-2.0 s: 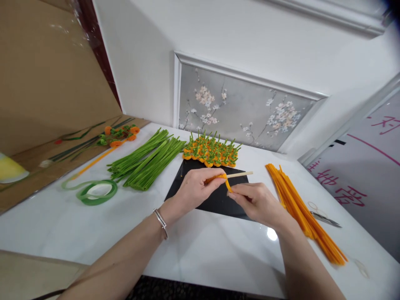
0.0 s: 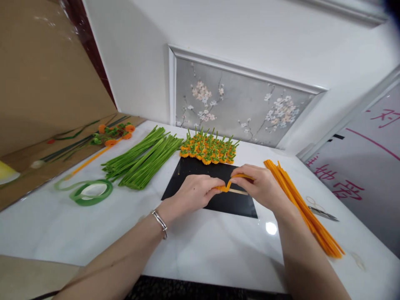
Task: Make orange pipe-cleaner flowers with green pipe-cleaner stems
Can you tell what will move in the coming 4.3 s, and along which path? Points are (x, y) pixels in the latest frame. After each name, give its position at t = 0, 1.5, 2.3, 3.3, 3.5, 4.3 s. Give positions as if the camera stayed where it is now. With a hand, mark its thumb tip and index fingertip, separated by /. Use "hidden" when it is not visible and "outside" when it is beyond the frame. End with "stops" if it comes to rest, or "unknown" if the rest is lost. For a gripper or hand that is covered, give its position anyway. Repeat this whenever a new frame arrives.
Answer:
orange pipe cleaner: (229, 184) (228, 186) (221, 182) (225, 178) (223, 176) (226, 182)
left hand: (219, 188)/(225, 188) (224, 189)/(229, 187) (220, 189)/(222, 171) (220, 189)/(224, 183) (223, 190)/(222, 188) (225, 193)/(223, 193)
right hand: (233, 178)/(232, 180) (230, 181)/(230, 187) (226, 184)/(221, 183) (225, 185)/(222, 186) (223, 184)/(219, 183) (233, 178)/(229, 182)

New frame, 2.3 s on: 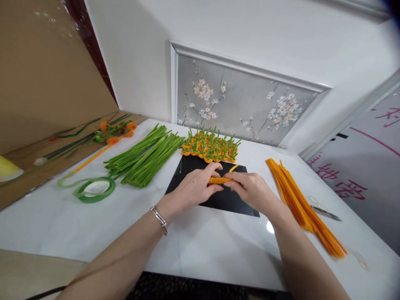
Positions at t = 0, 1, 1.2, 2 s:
left hand: (221, 187)/(224, 169) (222, 187)/(226, 181) (225, 188)/(224, 186) (227, 191)/(225, 191)
right hand: (228, 182)/(223, 181) (226, 183)/(224, 184) (225, 182)/(220, 181) (235, 176)/(230, 180)

